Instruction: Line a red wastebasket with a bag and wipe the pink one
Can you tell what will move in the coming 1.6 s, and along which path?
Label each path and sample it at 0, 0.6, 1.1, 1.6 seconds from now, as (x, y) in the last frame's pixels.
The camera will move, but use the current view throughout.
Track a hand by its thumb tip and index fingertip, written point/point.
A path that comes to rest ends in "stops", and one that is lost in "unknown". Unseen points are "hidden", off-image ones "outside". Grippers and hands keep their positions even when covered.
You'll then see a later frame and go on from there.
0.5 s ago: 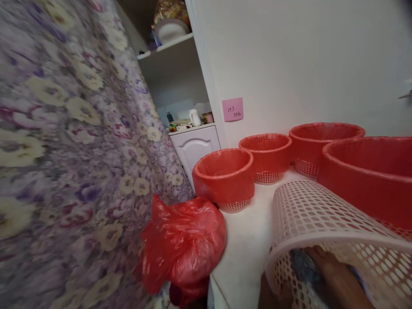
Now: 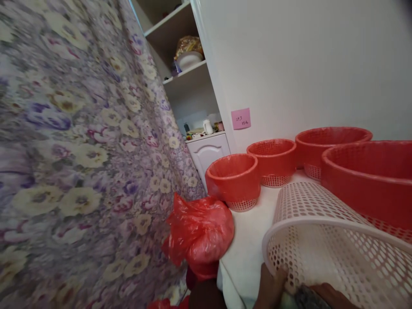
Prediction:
pink mesh wastebasket: (332, 242) (323, 239) (324, 238) (333, 240)
gray cleaning cloth: (304, 262) (305, 270) (313, 230) hidden
left hand: (287, 268)/(286, 259) (265, 240)/(266, 234) (270, 245)/(266, 228) (277, 255)/(270, 240)

